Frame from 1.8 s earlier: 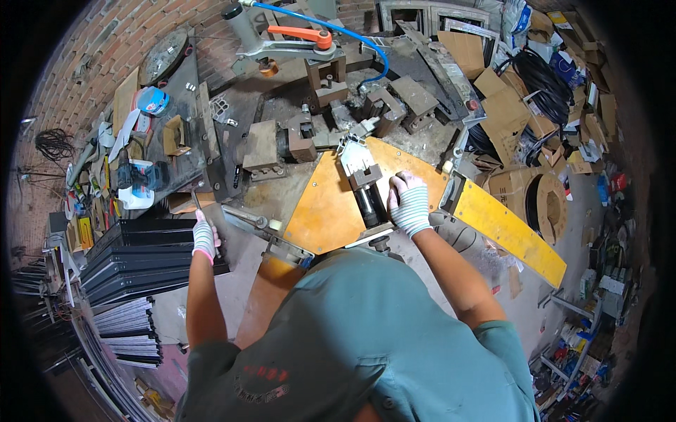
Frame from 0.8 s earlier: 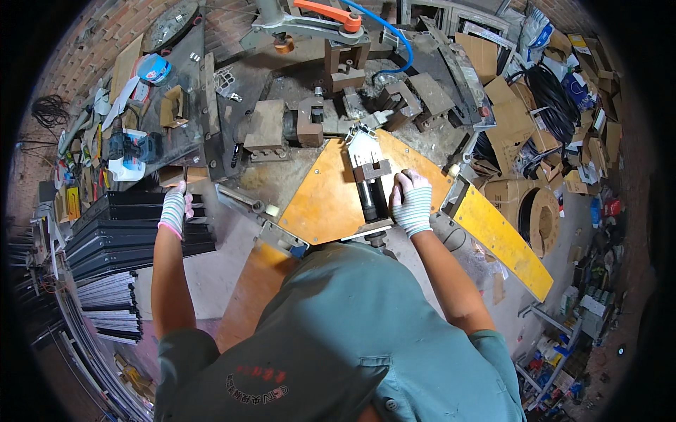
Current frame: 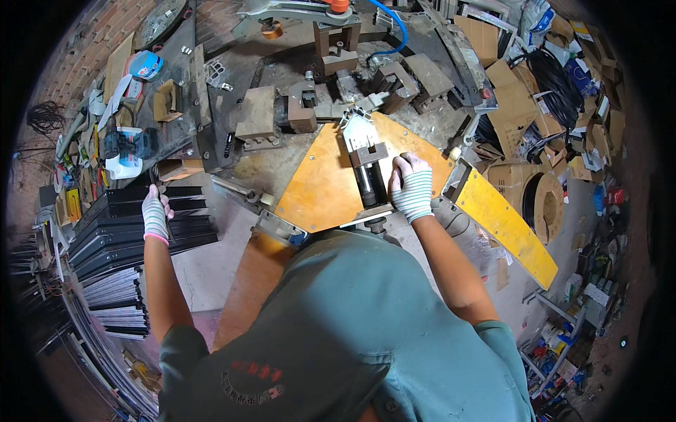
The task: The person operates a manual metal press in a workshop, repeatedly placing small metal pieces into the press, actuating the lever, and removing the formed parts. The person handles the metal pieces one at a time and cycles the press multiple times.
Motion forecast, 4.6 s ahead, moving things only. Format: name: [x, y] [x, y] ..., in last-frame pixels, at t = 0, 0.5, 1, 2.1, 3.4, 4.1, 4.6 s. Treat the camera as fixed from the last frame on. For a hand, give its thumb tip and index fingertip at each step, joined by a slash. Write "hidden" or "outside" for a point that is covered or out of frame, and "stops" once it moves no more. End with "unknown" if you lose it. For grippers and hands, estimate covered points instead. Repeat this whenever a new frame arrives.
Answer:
long L-shaped hex key: [155, 184] [240, 253] [260, 266] [255, 278] stops
left hand: [152, 183]/[160, 191] [239, 263]/[233, 257] [263, 275]/[255, 267] [345, 137]/[341, 135] stops
right hand: [397, 173]/[397, 161] [400, 172]/[399, 160] [401, 168]/[399, 158] [371, 135]/[373, 128] [377, 133]/[379, 131] [373, 132]/[374, 129] [371, 131]/[375, 130]

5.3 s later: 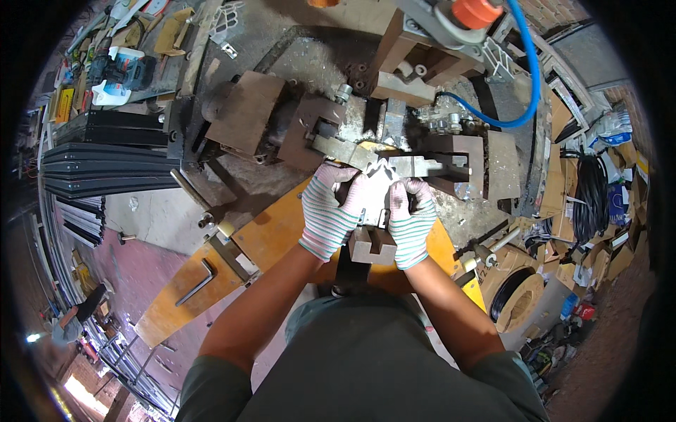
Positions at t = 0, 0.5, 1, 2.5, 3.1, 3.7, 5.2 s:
long L-shaped hex key: [198, 285] [198, 285] [198, 285] [208, 252] [202, 251] [264, 279] [507, 211]
left hand: [358, 179]/[353, 175] [356, 170]/[352, 165] [351, 163]/[348, 160] [218, 259]/[215, 248] [202, 248]/[210, 239] [260, 281]/[268, 265] [263, 259]/[265, 255]
right hand: [394, 186]/[396, 188] [390, 176]/[390, 175] [389, 172]/[389, 172] [403, 162]/[408, 156] [396, 166]/[397, 158] [365, 268]/[369, 252] [521, 157]/[513, 161]

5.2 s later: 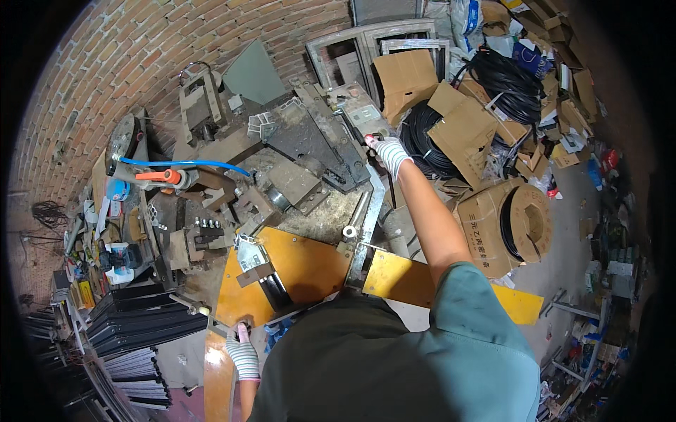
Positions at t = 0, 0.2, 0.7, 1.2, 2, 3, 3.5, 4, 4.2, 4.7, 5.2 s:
long L-shaped hex key: [390, 181] [386, 180] [397, 170] [394, 175] [390, 189] [380, 178] [379, 194] [377, 229] [318, 294] [185, 292] [137, 211]
left hand: [239, 324]/[243, 323] [246, 331]/[251, 330] [257, 340]/[259, 340] [273, 345]/[273, 346] [278, 350]/[278, 351] [288, 353]/[289, 355] [292, 346]/[291, 347] [296, 309]/[289, 296] [321, 305]/[310, 282] [191, 304]/[186, 297] [137, 219]/[135, 218]
right hand: [365, 139]/[369, 146] [360, 141]/[367, 144] [370, 138]/[369, 140] [364, 141]/[367, 149] [369, 152]/[365, 156] [353, 146]/[357, 148] [360, 148]/[361, 148] [382, 177]/[363, 181] [310, 256]/[297, 258] [307, 283]/[303, 279] [317, 271]/[318, 264]

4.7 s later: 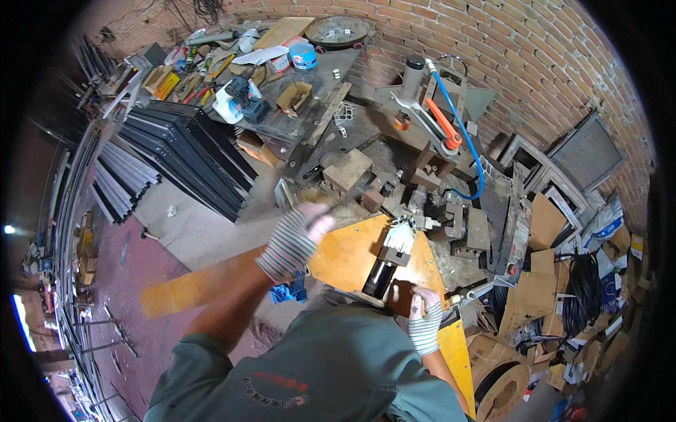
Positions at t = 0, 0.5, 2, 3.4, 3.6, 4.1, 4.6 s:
long L-shaped hex key: [334, 207] [331, 94] [289, 154] [269, 189] [266, 191] [283, 162] [284, 166]
left hand: [328, 221]/[325, 210] [324, 98]/[318, 95] [296, 153]/[296, 160] [289, 146]/[292, 163] [288, 144]/[286, 166] [286, 150]/[284, 155] [279, 166]/[278, 170]

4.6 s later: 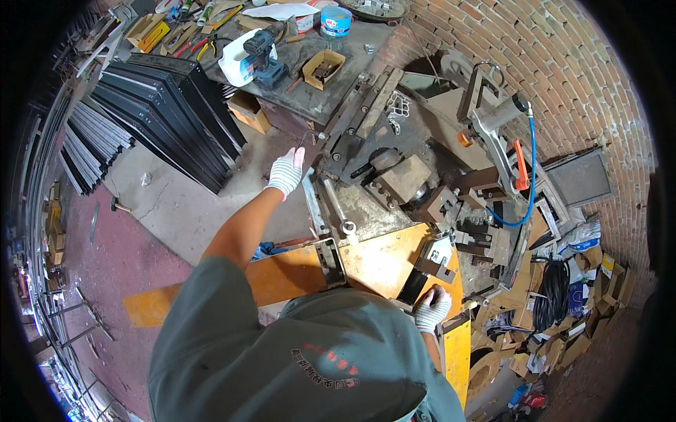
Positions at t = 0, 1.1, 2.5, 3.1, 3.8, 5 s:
long L-shaped hex key: [301, 146] [311, 162] [267, 295] [367, 279] stops
left hand: [301, 148]/[294, 150] [296, 160]/[296, 166] [316, 278]/[315, 270] [410, 225]/[404, 219] [430, 232]/[425, 227] [414, 234]/[414, 236]
right hand: [433, 292]/[435, 288] [439, 292]/[442, 289] [441, 285]/[442, 281] [445, 250]/[444, 243] [441, 243]/[443, 241] [525, 294]/[528, 292]

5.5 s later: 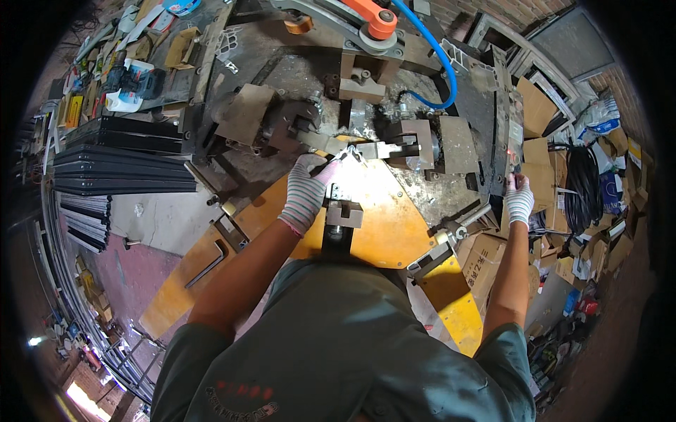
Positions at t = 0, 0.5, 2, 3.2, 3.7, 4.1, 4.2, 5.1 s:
small aluminium corner bracket: [351, 153] [351, 151] [347, 174] [347, 174] [348, 153] stops
left hand: [335, 164]/[326, 164] [335, 159]/[328, 159] [331, 172]/[327, 171] [319, 197]/[326, 176] [329, 194]/[328, 163] [335, 194]/[329, 163] [328, 196]/[330, 164] [321, 201]/[327, 165]
right hand: [511, 177]/[516, 179] [517, 164]/[520, 154] [363, 196]/[368, 183] [368, 207]/[369, 184] [372, 197]/[371, 173] [372, 201]/[371, 176] stops

